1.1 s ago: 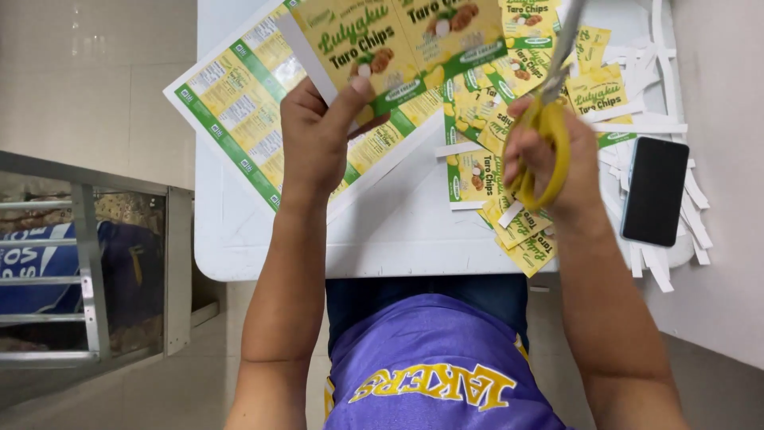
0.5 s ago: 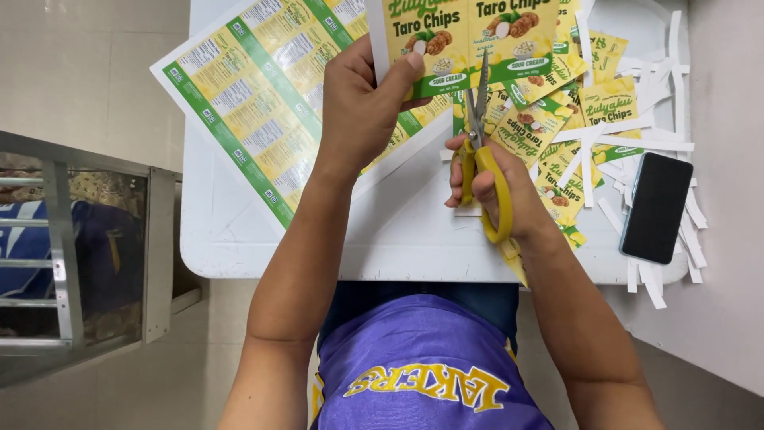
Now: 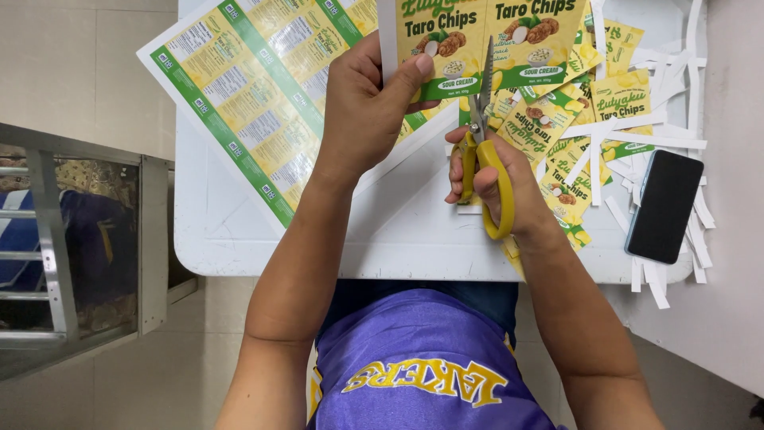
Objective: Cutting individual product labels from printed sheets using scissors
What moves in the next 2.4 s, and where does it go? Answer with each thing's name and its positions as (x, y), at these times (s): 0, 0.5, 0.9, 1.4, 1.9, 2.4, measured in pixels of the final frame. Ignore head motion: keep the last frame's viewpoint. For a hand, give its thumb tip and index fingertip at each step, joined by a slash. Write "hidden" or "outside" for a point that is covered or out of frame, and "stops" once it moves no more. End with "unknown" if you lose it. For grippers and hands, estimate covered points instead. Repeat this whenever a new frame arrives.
strip of two Taro Chips labels: (483, 29) (481, 34) (480, 34) (483, 31) (485, 29) (508, 53)
left hand: (428, 60)/(433, 45) (428, 66)/(431, 51) (427, 67)/(430, 52) (430, 65)/(432, 50) (433, 66)/(435, 51) (446, 92)/(452, 85)
right hand: (488, 177)/(448, 140) (489, 178)/(448, 141) (487, 176)/(448, 145) (482, 174)/(450, 146) (472, 172)/(453, 145) (502, 176)/(458, 146)

